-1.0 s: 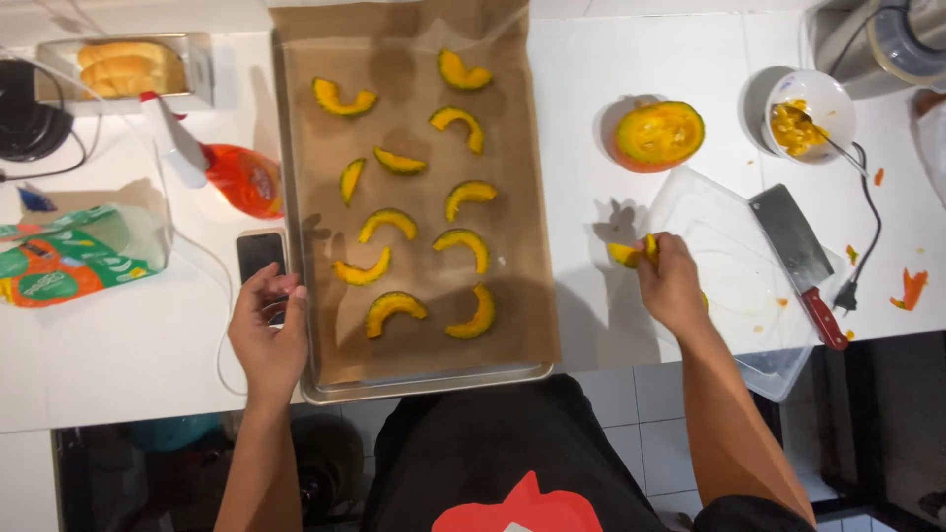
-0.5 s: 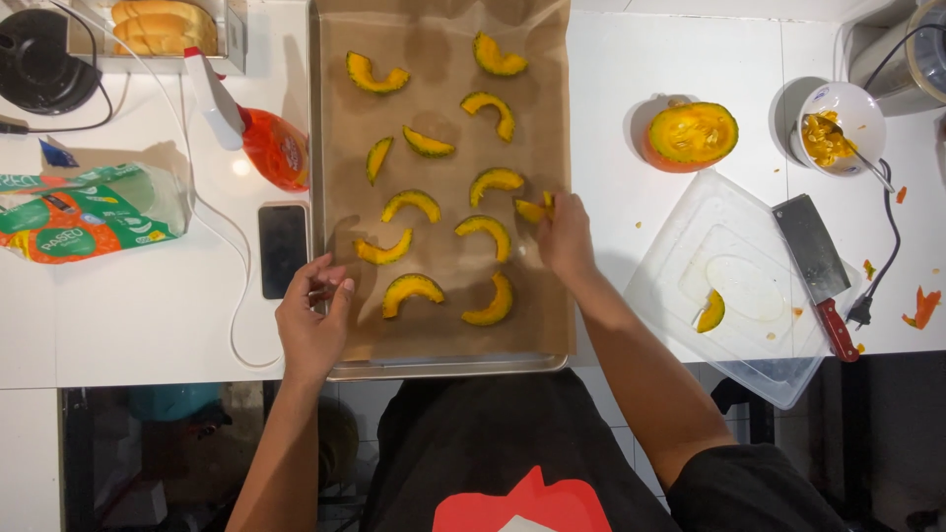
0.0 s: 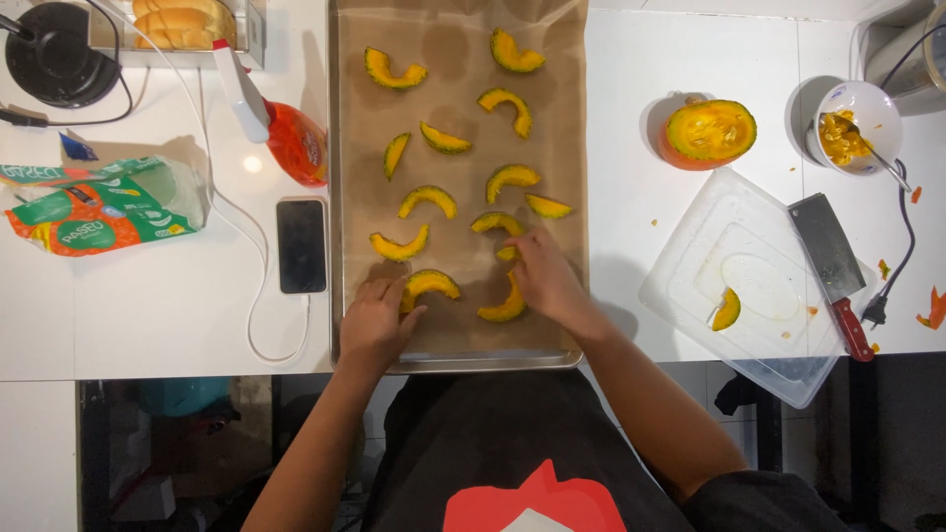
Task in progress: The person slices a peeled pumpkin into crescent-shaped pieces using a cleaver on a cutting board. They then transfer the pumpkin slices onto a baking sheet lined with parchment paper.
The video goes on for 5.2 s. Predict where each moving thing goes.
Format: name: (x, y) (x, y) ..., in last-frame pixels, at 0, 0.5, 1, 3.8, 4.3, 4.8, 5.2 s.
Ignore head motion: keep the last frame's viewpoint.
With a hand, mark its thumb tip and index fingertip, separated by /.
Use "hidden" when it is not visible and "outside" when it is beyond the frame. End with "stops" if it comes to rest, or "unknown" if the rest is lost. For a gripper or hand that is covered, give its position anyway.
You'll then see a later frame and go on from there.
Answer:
small curved pumpkin slice: (507, 253) (484, 254) stops
cleaver with dark red handle: (832, 269) (832, 269) (832, 269) (825, 256) outside outside outside
left hand: (421, 310)/(403, 280) (402, 310)/(391, 283) (382, 308)/(370, 283) unknown
right hand: (520, 261)/(512, 241) (636, 263)/(652, 245) (724, 319)/(731, 314) (818, 308)/(827, 303) outside outside outside

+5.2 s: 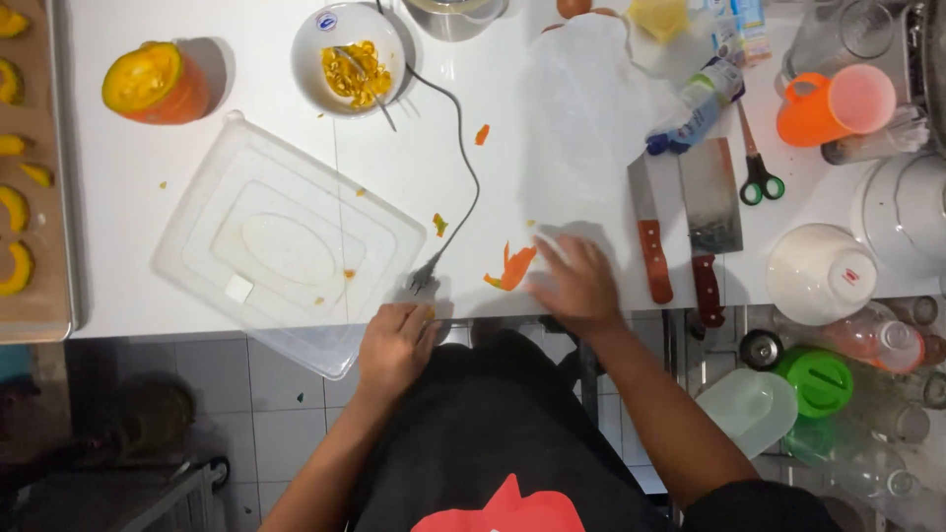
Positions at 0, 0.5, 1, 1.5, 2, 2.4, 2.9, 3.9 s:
large orange peel scrap: (513, 267) (467, 276) (418, 285) (363, 296) (329, 323) (321, 330) (288, 332) (649, 515)
left hand: (438, 321)/(428, 307) (444, 323)/(443, 321) (407, 246)/(410, 242) (345, 266)/(361, 268) (301, 296)/(320, 293) (287, 308)/(309, 303) (258, 307)/(282, 304) outside
right hand: (525, 288)/(534, 241) (495, 314)/(487, 297) (543, 280)/(540, 273) (476, 144)/(483, 117) (484, 137)/(493, 136) (444, 213)/(432, 213) (434, 233)/(445, 239) outside

